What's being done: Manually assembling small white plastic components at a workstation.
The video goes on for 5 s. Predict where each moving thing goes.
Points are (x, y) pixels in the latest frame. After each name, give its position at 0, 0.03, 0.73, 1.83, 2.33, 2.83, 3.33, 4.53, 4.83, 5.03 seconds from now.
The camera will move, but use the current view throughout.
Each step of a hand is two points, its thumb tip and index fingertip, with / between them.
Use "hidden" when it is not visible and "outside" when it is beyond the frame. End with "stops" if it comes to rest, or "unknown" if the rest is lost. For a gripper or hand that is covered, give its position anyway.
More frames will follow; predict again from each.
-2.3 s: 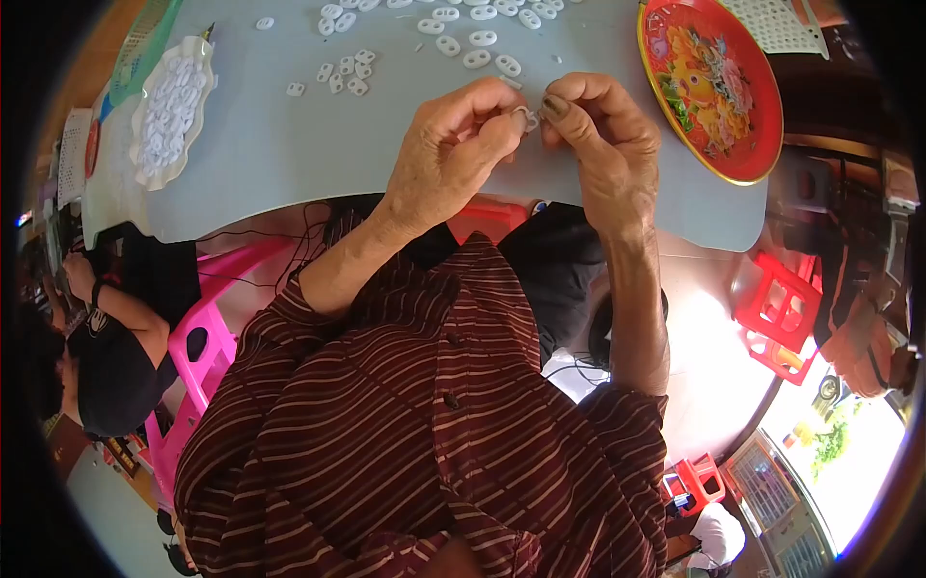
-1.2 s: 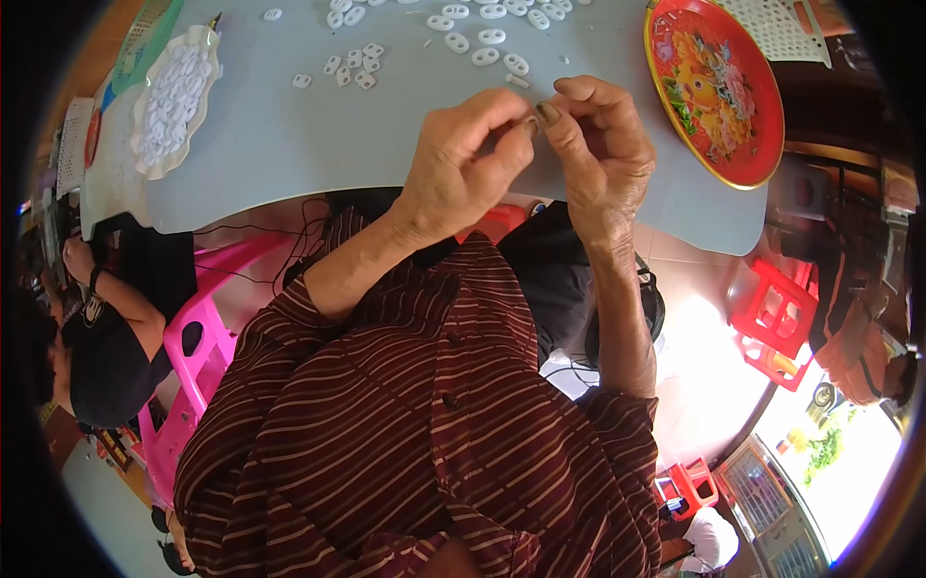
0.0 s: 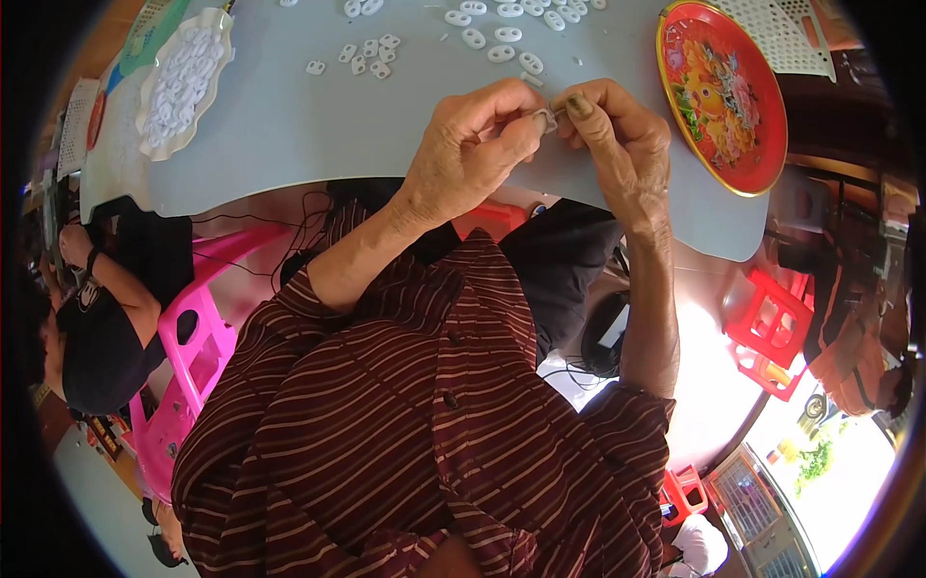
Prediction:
white rectangular two-hole plastic insert: (546, 120) (546, 120) (551, 120) hidden (592, 108) (590, 112) hidden (556, 116) (551, 115) (548, 118)
white oval plastic cover: (531, 62) (531, 62) (531, 62) (526, 48) (566, 65) (576, 80) (588, 94) (556, 101) (551, 101) (550, 105)
left hand: (542, 123)/(529, 132) (541, 122)/(528, 133) (542, 126)/(540, 127) (501, 54)/(525, 42) (574, 59)/(576, 67) (583, 78)/(577, 79) (589, 90)/(558, 114) (552, 89)/(526, 109) (542, 90)/(519, 106) (537, 94)/(515, 109)
right hand: (559, 105)/(562, 112) (558, 106)/(561, 112) (570, 94)/(564, 99) (574, 105)/(566, 103) (579, 113)/(595, 88) (574, 114)/(598, 81) (588, 111)/(601, 84) (537, 130)/(562, 89) (535, 132)/(558, 89) (535, 133)/(555, 92)

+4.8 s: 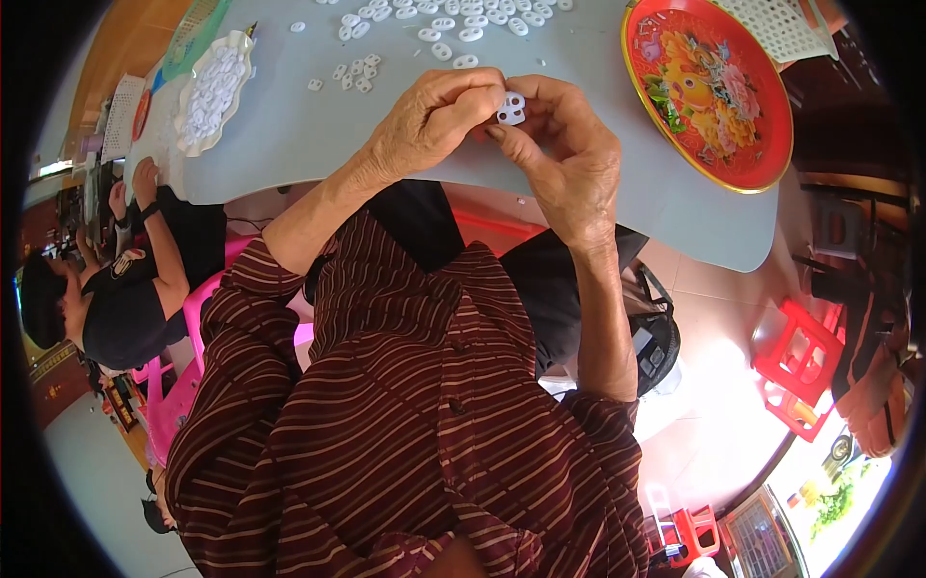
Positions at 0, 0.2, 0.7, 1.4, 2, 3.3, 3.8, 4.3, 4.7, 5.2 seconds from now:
white oval plastic cover: (512, 103) (511, 107) (511, 111) (512, 121) (604, 27) hidden hidden hidden hidden hidden
white rectangular two-hole plastic insert: (372, 59) (372, 59) (372, 59) (372, 59) (372, 59) hidden hidden (471, 95) stops
left hand: (495, 92)/(481, 110) (491, 96)/(479, 114) (494, 102)/(485, 115) (496, 108)/(492, 121) (505, 135)/(505, 141) (400, 90)/(421, 111) (429, 78)/(438, 101) (421, 98)/(436, 117) (442, 104)/(449, 110) (470, 97)/(482, 105)
right hand: (494, 133)/(514, 90) (494, 134)/(510, 94) (490, 137)/(514, 104) (497, 137)/(516, 118) (608, 33)/(617, 23) (418, 46)/(402, 30) (466, 99)/(461, 79) (496, 109)/(496, 93) (491, 101)/(497, 94) (498, 105)/(494, 99)

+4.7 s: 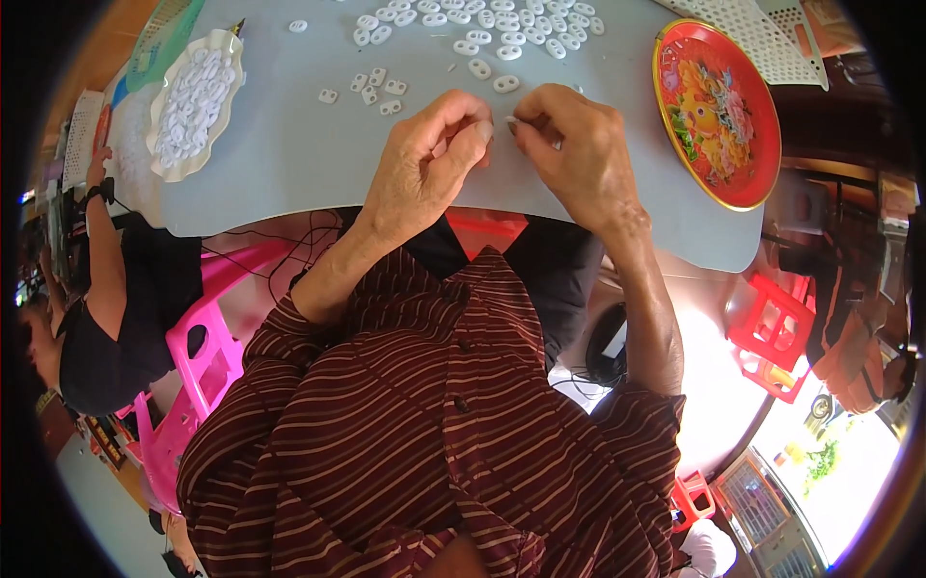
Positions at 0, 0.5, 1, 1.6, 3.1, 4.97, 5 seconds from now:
white rectangular two-hole plastic insert: (511, 120) (528, 124) (535, 149) (557, 152) (544, 149) (544, 160) (543, 161)
left hand: (486, 128)/(487, 132) (520, 124)/(524, 130) (517, 122)/(545, 154) (540, 141)/(549, 144) (528, 147)/(524, 149) (537, 155)/(540, 154) (537, 156)/(540, 155)
right hand: (527, 123)/(533, 116) (543, 132)/(536, 124) (549, 149)/(551, 137) (708, 102)/(706, 94) (563, 143)/(561, 121) (553, 153)/(558, 147) (552, 153)/(558, 148)

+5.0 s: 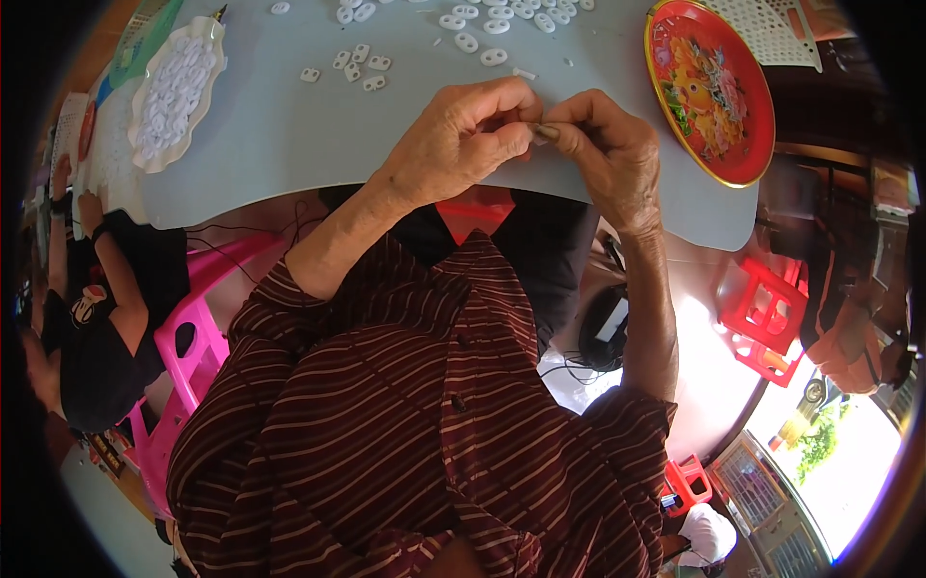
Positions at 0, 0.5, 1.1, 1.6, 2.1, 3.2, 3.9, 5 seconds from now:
white rectangular two-hole plastic insert: (537, 136) (544, 124) (553, 123) (547, 120) (546, 114) stops
white oval plastic cover: (493, 56) (493, 56) (493, 56) (493, 56) (493, 56) hidden (555, 79) (560, 92)
left hand: (530, 132)/(533, 131) (528, 125)/(534, 121) (542, 110)/(551, 124) (539, 125)/(544, 131) (536, 122)/(536, 127) (489, 70)/(494, 57) (545, 81)/(551, 92) (559, 86)/(543, 96)
right hand: (546, 129)/(551, 124) (557, 121)/(562, 112) (568, 109)/(567, 101) (559, 113)/(556, 114) (556, 106)/(552, 105) (550, 120)/(558, 118) (562, 118)/(567, 104) (558, 118)/(574, 80)

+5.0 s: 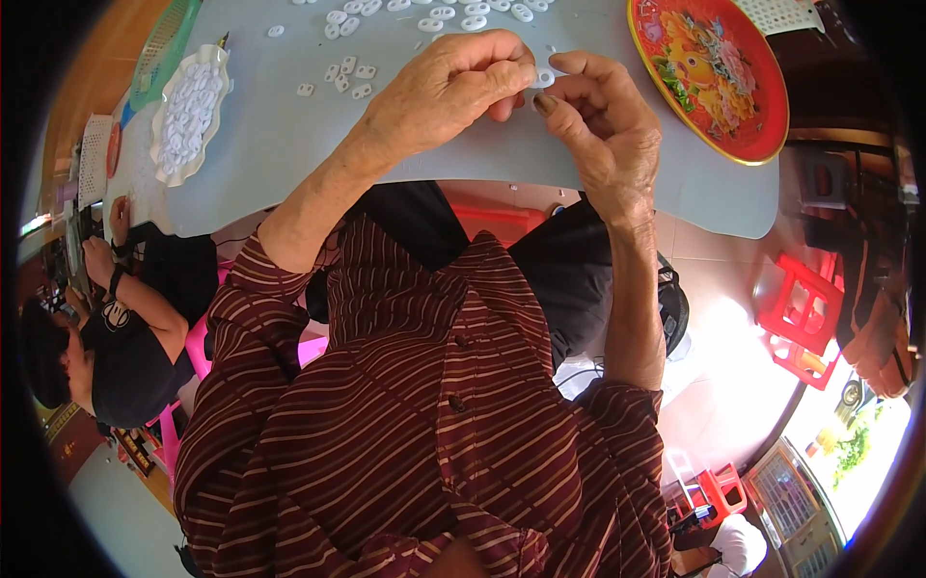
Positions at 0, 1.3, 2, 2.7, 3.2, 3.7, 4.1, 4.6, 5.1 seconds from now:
white oval plastic cover: (540, 78) (541, 95) (539, 103) (542, 100) hidden hidden hidden hidden hidden
white rectangular two-hole plastic insert: (365, 71) (365, 71) (365, 71) (365, 71) (365, 71) (366, 72) (385, 79) (448, 83) (483, 81)
left hand: (535, 72)/(527, 86) (525, 89)/(507, 104) (520, 93)/(497, 111) (528, 98)/(515, 113) (507, 117)/(495, 156) (415, 121)/(426, 160) (412, 120)/(425, 157) (448, 90)/(451, 94) (481, 87)/(485, 98)
right hand: (542, 105)/(555, 65) (521, 124)/(539, 83) (520, 124)/(542, 97) (530, 116)/(542, 96) unknown

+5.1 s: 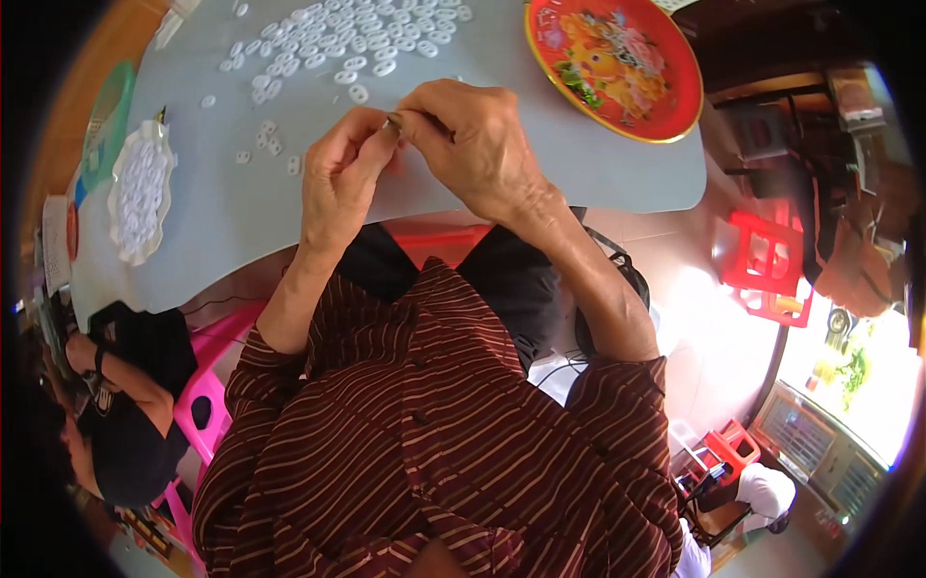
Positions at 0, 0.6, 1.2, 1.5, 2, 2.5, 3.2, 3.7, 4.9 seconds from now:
white rectangular two-hole plastic insert: (391, 126) (396, 136) (395, 139) (395, 138) (391, 147) (446, 130) (460, 128) (462, 135) (454, 132)
left hand: (392, 129)/(398, 138) (390, 138)/(393, 145) (389, 139)/(389, 147) (390, 138)/(390, 144) (384, 145)/(392, 149) (442, 133)/(445, 139) (456, 131)/(449, 148) (462, 144)/(464, 147) (457, 141)/(456, 147)
right hand: (412, 119)/(415, 115) (614, 89)/(613, 83) (619, 62)/(612, 57) (603, 56)/(601, 47) (535, 80)/(532, 69) (485, 107)/(479, 88) (479, 115)/(480, 90) (479, 125)/(474, 118) (468, 126)/(475, 128)

